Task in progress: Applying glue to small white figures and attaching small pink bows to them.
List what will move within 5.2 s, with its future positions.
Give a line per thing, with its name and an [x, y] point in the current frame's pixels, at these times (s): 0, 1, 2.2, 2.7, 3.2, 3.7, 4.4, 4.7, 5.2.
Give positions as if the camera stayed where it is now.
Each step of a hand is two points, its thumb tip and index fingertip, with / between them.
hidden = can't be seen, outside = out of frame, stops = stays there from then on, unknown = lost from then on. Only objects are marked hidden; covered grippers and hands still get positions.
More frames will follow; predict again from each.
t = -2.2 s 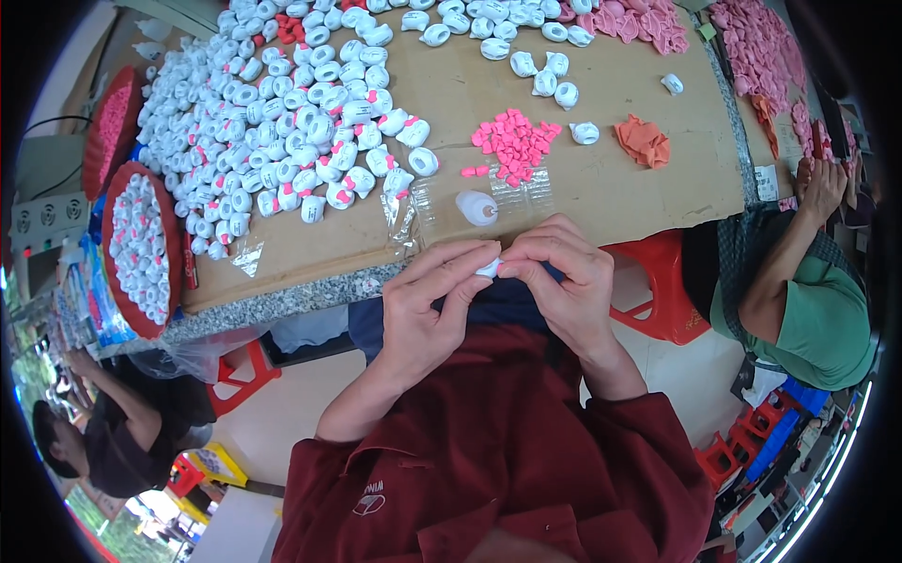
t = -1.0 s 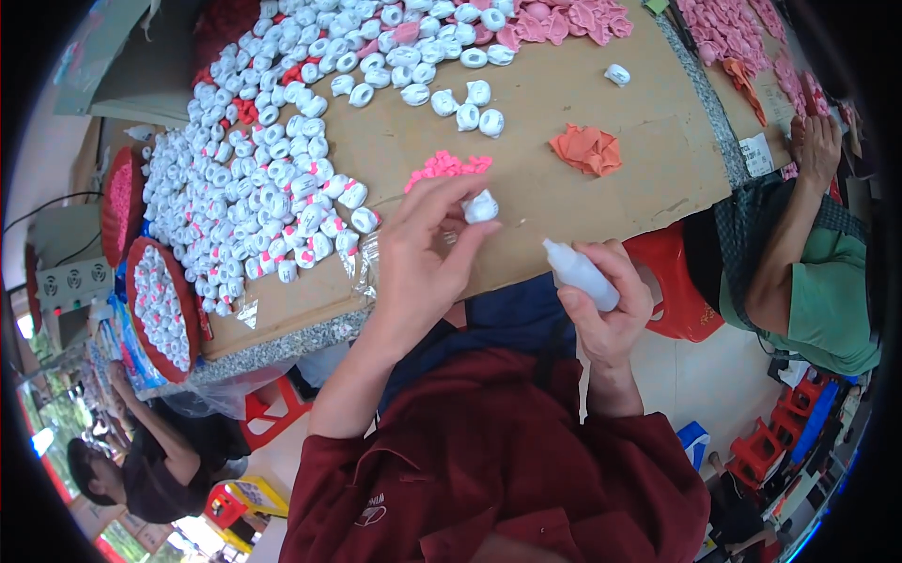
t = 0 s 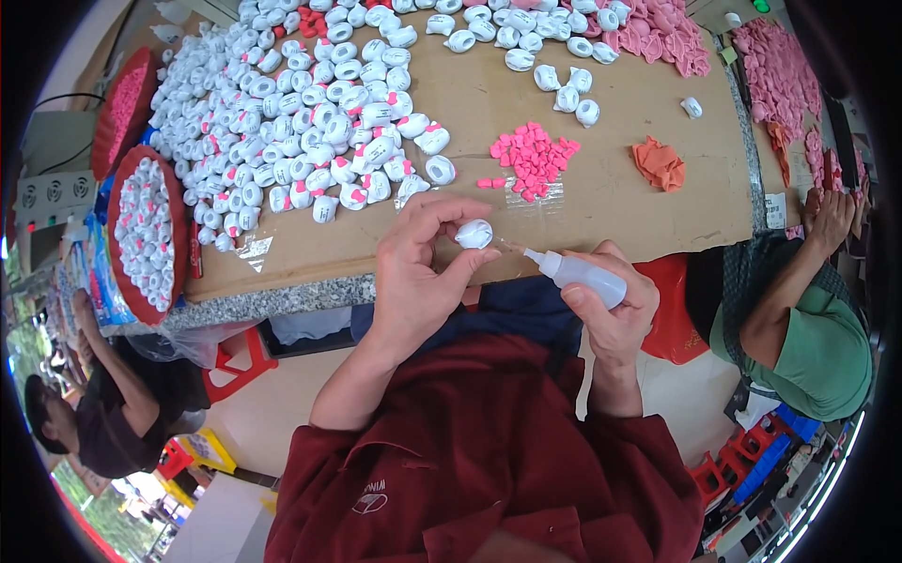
translucent glue bottle: [584, 279] [493, 224] [493, 224] [493, 224] [493, 224] [493, 224] [594, 255] [579, 265] [580, 265]
small white figure: [474, 234] [466, 269] [497, 278] hidden hidden hidden hidden hidden hidden
small white figure: [459, 41] [459, 41] [459, 41] [459, 41] [459, 41] [459, 41] [471, 195] [466, 215] [469, 216]
pile of small pink bows: [533, 158] [533, 158] [533, 158] [520, 154] [521, 200] [557, 189] [567, 186] stops
small pink bow: hidden [540, 192] [508, 272] hidden hidden hidden hidden hidden hidden
left hand: [487, 255]/[479, 211] [463, 285]/[459, 246] [490, 288]/[498, 264] [372, 170]/[359, 129] [385, 176]/[387, 152] [425, 102]/[428, 79] [478, 220]/[481, 165] [476, 234]/[461, 163] [479, 236]/[463, 167]
right hand: [561, 291]/[571, 253] [558, 199]/[558, 187] [512, 277]/[519, 269] [538, 180]/[522, 157] [538, 198]/[519, 177] [527, 245]/[519, 208] [570, 270]/[588, 225] [555, 283]/[569, 245] [557, 282]/[567, 246]

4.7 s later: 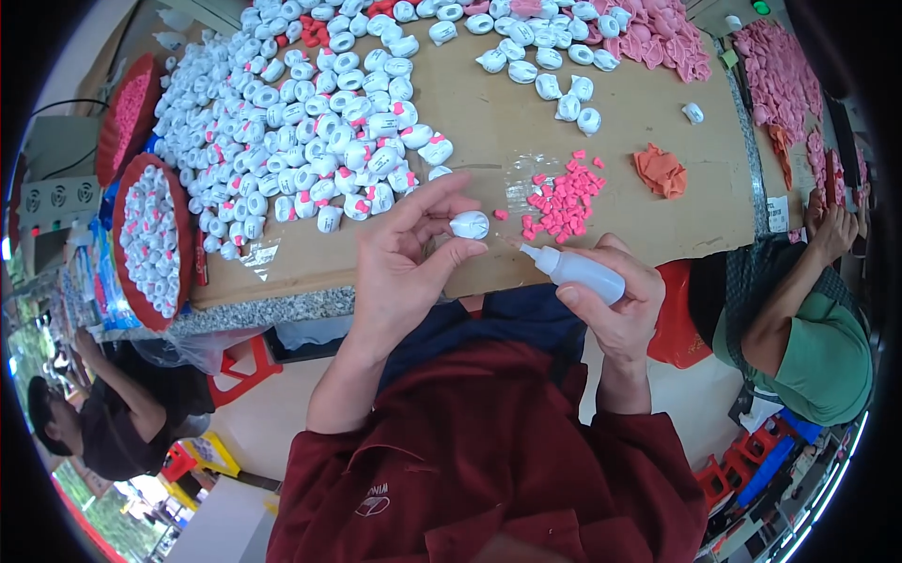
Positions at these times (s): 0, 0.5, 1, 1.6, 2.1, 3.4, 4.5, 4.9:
translucent glue bottle: [581, 274] [582, 274] [589, 262] [477, 232] [477, 232] [477, 232] [475, 238] [461, 237]
small white figure: [469, 225] [473, 226] [457, 233] [452, 281] [476, 280] [487, 295] hidden hidden
small pink bow: [528, 235] [528, 235] [528, 235] [528, 235] [518, 230] [497, 288] hidden hidden
left hand: [479, 243]/[464, 174] [482, 246]/[466, 177] [464, 255]/[454, 207] [452, 298]/[447, 262] [476, 302]/[471, 266] [486, 305]/[489, 281] [399, 176]/[395, 159] [372, 181]/[360, 140]
right hand: [557, 292]/[571, 254] [559, 291]/[569, 255] [561, 285]/[573, 242] [499, 250]/[514, 217] [534, 239]/[536, 225] [502, 294]/[509, 281] [477, 247]/[485, 218] [462, 246]/[469, 216]

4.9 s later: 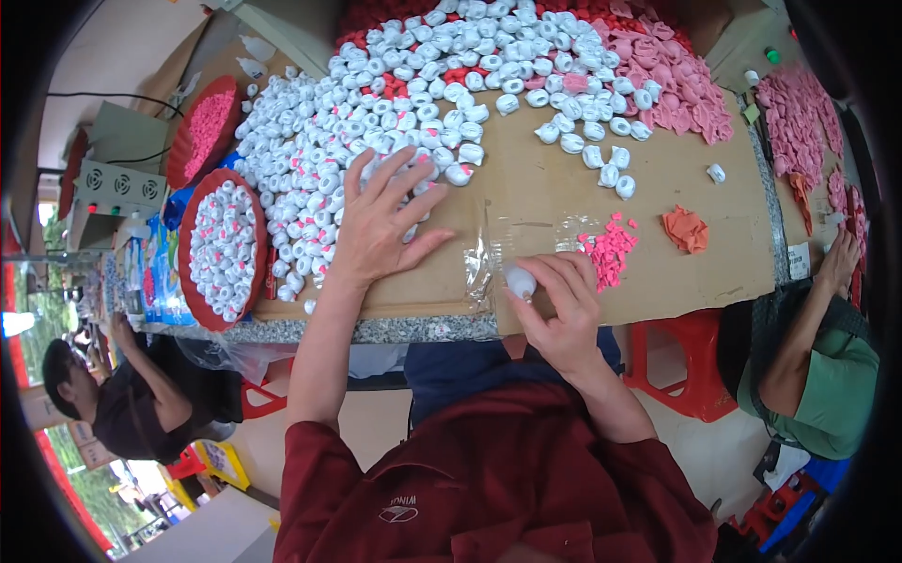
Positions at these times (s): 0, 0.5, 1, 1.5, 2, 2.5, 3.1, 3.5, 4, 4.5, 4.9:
translucent glue bottle: [520, 281] [541, 280] [529, 288] [524, 289] [532, 302] [543, 300] [588, 313] [597, 340] [588, 337] [589, 335] [584, 311]
small white figure: hidden hidden hidden hidden hidden hidden [477, 280] [497, 296] [499, 297] [496, 300] [493, 303]
pale pink plastic piece: [574, 83] [574, 83] [574, 83] [574, 83] [582, 123] [578, 138] stops
left hand: [448, 226]/[441, 190] [453, 232]/[452, 206] [507, 82]/[498, 62] [558, 155]/[553, 127] [600, 186]/[597, 154] [528, 257]/[521, 202] [477, 287]/[479, 260] [498, 315]/[495, 277] [501, 315]/[496, 279] unknown
right hand: [520, 291]/[528, 264] [535, 288]/[545, 263] [525, 296]/[537, 269] [522, 300]/[534, 270] [524, 305]/[541, 280] [530, 306]/[551, 278] [574, 326]/[593, 283] [568, 355]/[587, 310] [565, 349]/[577, 312] [568, 347]/[577, 309] [565, 322]/[583, 284]

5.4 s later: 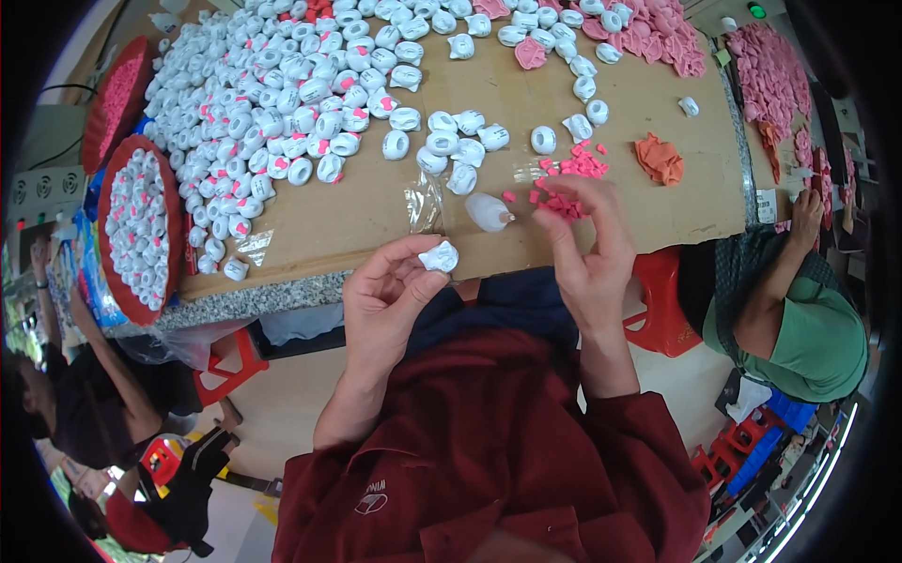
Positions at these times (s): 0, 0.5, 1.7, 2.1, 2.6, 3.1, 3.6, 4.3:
translucent glue bottle: [489, 213] [489, 213] [489, 213] [489, 213] [489, 213] [489, 213] [489, 213] [527, 226]
small white figure: [440, 258] [473, 271] [484, 280] [490, 272] [499, 275] [496, 277] [489, 278] hidden
small pink bow: [509, 196] [509, 196] [509, 195] [515, 264] [510, 273] [505, 278] [500, 283] hidden
crumpled orange cloth: [658, 158] [661, 157] [670, 188] stops
left hand: [441, 277]/[433, 237] [471, 291]/[466, 252] [482, 302]/[476, 266] [493, 291]/[480, 257] [496, 293]/[495, 270] [492, 289]/[501, 265] [492, 291]/[492, 263] [447, 156]/[441, 122]
right hand: [540, 214]/[554, 182] [678, 162]/[686, 152] [523, 205]/[520, 191] [529, 273]/[535, 259] [518, 287]/[524, 267] [509, 288]/[517, 269] [506, 284]/[511, 270] [515, 243]/[538, 204]

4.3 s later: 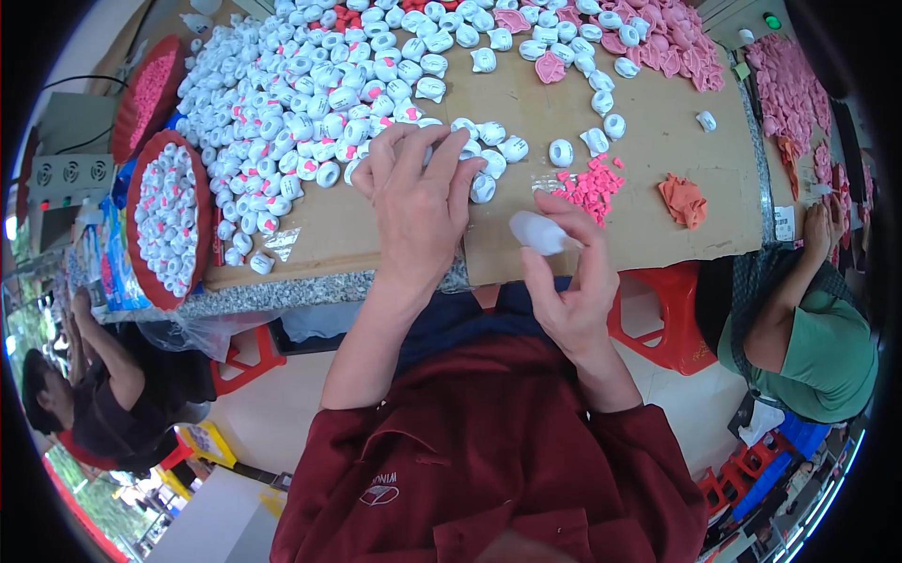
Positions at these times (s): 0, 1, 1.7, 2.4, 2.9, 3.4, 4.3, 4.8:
translucent glue bottle: [540, 234] [584, 279] [607, 264] [511, 221] [511, 221] [511, 221] [510, 223] [612, 272]
small white figure: hidden hidden [424, 206] [424, 206] [424, 206] [424, 206] [399, 173] [392, 176]
small white figure: hidden [479, 233] [474, 227] [474, 254] [504, 271] [522, 277] [437, 194] [436, 190]
small white figure: [482, 187] [482, 187] [482, 187] [482, 187] [482, 187] [482, 187] [482, 187] [491, 216]
small pink bow: hidden hidden hidden hidden [553, 206] [531, 280] [478, 223] [448, 193]
left hand: [467, 164]/[460, 133] [479, 253]/[454, 214] [470, 245]/[456, 210] [466, 269]/[460, 236] [496, 291]/[493, 254] [507, 286]/[512, 258] [476, 212]/[473, 183] [477, 235]/[478, 202]
right hand: [529, 250]/[551, 213] [568, 294]/[576, 257] [584, 284]/[600, 245] [568, 235]/[576, 214] [571, 227]/[571, 216] [544, 278]/[548, 264] [516, 248]/[537, 218] [586, 283]/[607, 239]

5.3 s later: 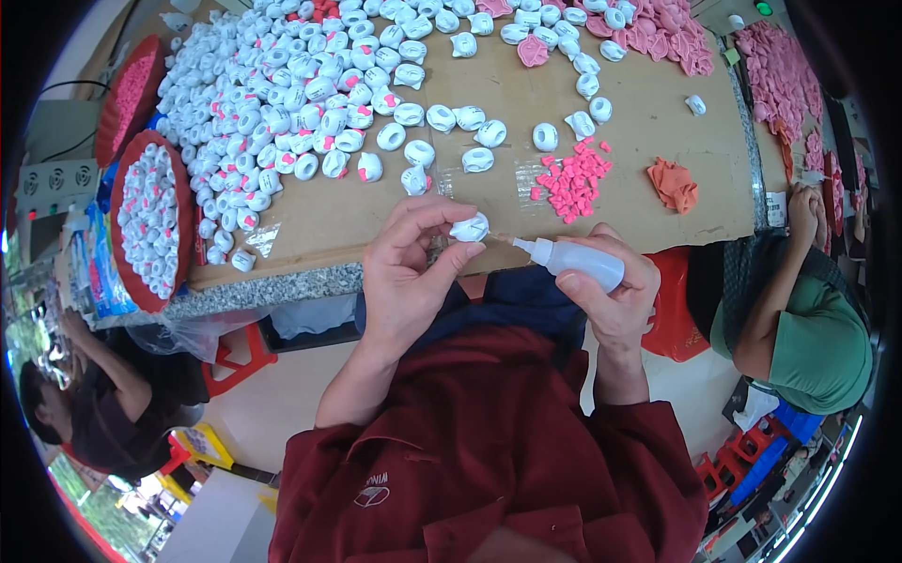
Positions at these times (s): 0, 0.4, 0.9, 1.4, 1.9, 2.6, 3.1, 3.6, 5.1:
translucent glue bottle: [579, 263] [578, 261] [586, 257] [491, 201] [492, 199] [492, 199] [492, 199] [492, 199] [577, 271]
small white figure: [469, 227] [470, 225] [467, 228] [458, 242] [476, 249] [499, 256] [493, 263] [423, 216] [382, 183]
small white figure: [478, 159] [478, 159] [478, 159] [478, 159] [478, 159] [478, 159] [478, 159] [478, 159] [456, 226]
small pink bow: hidden hidden hidden hidden [528, 193] [510, 251] [503, 265] hidden [383, 176]
left hand: [473, 248]/[465, 211] [472, 246]/[467, 209] [471, 249]/[464, 210] [459, 265]/[453, 226] [469, 268]/[467, 232] [497, 273]/[494, 253] [495, 276]/[495, 249] [434, 236]/[429, 215] [450, 238]/[454, 205]
right hand: [553, 281]/[565, 243] [556, 281]/[567, 245] [560, 276]/[570, 238] [497, 222]/[505, 189] [547, 196]/[540, 183] [524, 262]/[529, 247] [509, 264]/[519, 254] [506, 247]/[520, 230] [554, 288]/[565, 251]

